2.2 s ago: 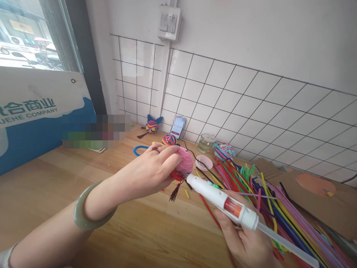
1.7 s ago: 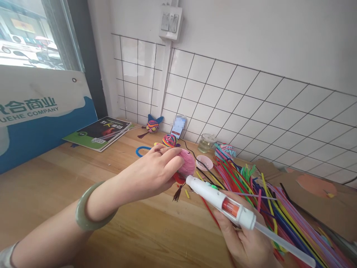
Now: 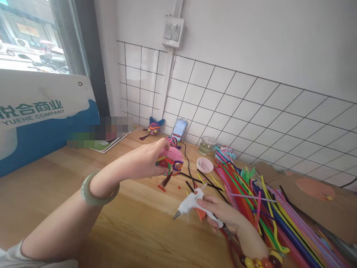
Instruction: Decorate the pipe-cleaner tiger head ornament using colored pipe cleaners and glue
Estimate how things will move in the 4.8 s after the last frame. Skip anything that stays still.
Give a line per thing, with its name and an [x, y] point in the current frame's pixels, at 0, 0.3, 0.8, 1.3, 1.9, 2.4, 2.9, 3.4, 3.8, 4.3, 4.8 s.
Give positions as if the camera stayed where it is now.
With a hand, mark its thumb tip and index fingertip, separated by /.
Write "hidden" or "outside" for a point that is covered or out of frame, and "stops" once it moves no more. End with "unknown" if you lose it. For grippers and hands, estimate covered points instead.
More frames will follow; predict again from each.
colorful pipe-cleaner tiger head ornament with pink ears and blue loop: [171, 161] [175, 167] [179, 180] [181, 182] [173, 188] [169, 199] [179, 179] [214, 172] [206, 173] stops
left hand: [166, 168]/[168, 153] [167, 174]/[171, 162] [172, 187]/[176, 181] [169, 185]/[179, 182] [165, 193]/[173, 180] [159, 202]/[171, 183] [167, 152]/[160, 123] [196, 169]/[193, 152] [204, 190]/[205, 164] [203, 188]/[201, 162] [205, 189]/[202, 168]
right hand: [195, 199]/[197, 210] [193, 198]/[197, 199] [187, 193]/[185, 191] [190, 194]/[184, 194] [176, 212]/[183, 169] [159, 217]/[165, 180] [187, 189]/[181, 176] [228, 183]/[213, 164] [220, 184]/[203, 163] [233, 173]/[228, 166] [232, 173]/[225, 168]

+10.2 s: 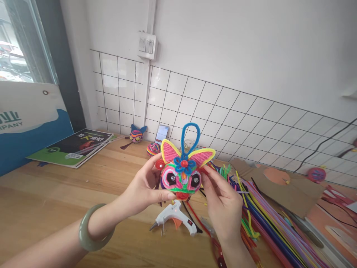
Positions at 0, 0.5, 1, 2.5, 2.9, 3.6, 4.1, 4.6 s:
colorful pipe-cleaner tiger head ornament with pink ears and blue loop: [181, 179] [181, 179] [181, 180] [182, 180] [181, 180] [176, 170] stops
left hand: [176, 198]/[170, 153] [175, 200]/[171, 153] [175, 199]/[171, 153] [175, 199]/[170, 149] [174, 199]/[170, 149] [170, 184]/[167, 151] [167, 179]/[172, 155] [171, 186]/[172, 155]
right hand: [203, 176]/[201, 167] [203, 177]/[201, 168] [203, 177]/[200, 168] [203, 177]/[200, 169] [203, 177]/[200, 168] [205, 173]/[205, 161] [203, 174]/[200, 163] [203, 175]/[199, 165]

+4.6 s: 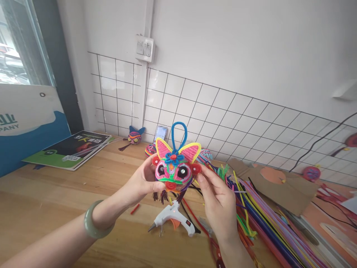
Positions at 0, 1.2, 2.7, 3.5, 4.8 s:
colorful pipe-cleaner tiger head ornament with pink ears and blue loop: [174, 173] [173, 174] [189, 167] [182, 171] [182, 172]
left hand: [168, 186]/[170, 155] [165, 190]/[165, 148] [172, 181]/[171, 173] [168, 176]/[166, 172] [163, 168]/[161, 167]
right hand: [199, 175]/[196, 165] [186, 191]/[181, 165] [200, 173]/[189, 162] [190, 180]/[186, 160] [190, 182]/[187, 162]

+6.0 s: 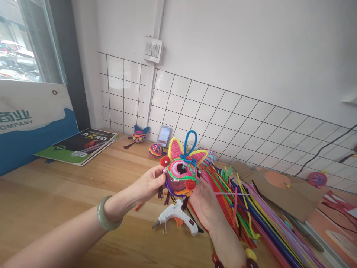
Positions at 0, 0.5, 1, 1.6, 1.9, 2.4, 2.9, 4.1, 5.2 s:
colorful pipe-cleaner tiger head ornament with pink ears and blue loop: [182, 176] [174, 172] [171, 167] [169, 163] [172, 164] [179, 169] [179, 170] stops
white hot glue gun: [177, 213] [177, 213] [174, 212] [209, 201] [215, 205] [212, 206] [210, 206] [209, 219] [211, 221]
left hand: [168, 177]/[175, 178] [159, 178]/[177, 169] unknown
right hand: [193, 185]/[182, 169] [203, 177]/[195, 163] [176, 217]/[182, 224] [211, 207]/[207, 210] [213, 212]/[209, 209] unknown

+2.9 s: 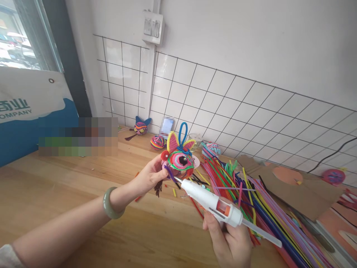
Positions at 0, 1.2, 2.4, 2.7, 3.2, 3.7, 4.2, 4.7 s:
colorful pipe-cleaner tiger head ornament with pink ears and blue loop: [180, 163] [182, 167] [180, 166] [180, 165] [179, 164] [173, 160] stops
white hot glue gun: [212, 203] [211, 216] [213, 219] [213, 214] [221, 194] [200, 198] [176, 215] [172, 214]
left hand: [170, 171]/[178, 158] [172, 178]/[178, 153] [170, 177]/[176, 157] [170, 174]/[176, 164] [167, 170]/[174, 156] [165, 167]/[173, 154] [165, 163]/[173, 154] [163, 164]/[172, 156]
right hand: [207, 215]/[207, 210] [204, 225]/[213, 205] [206, 227]/[214, 209] [207, 226]/[213, 209] [225, 202]/[215, 203] [204, 200]/[200, 203] [179, 215]/[179, 213] [176, 214]/[178, 211]

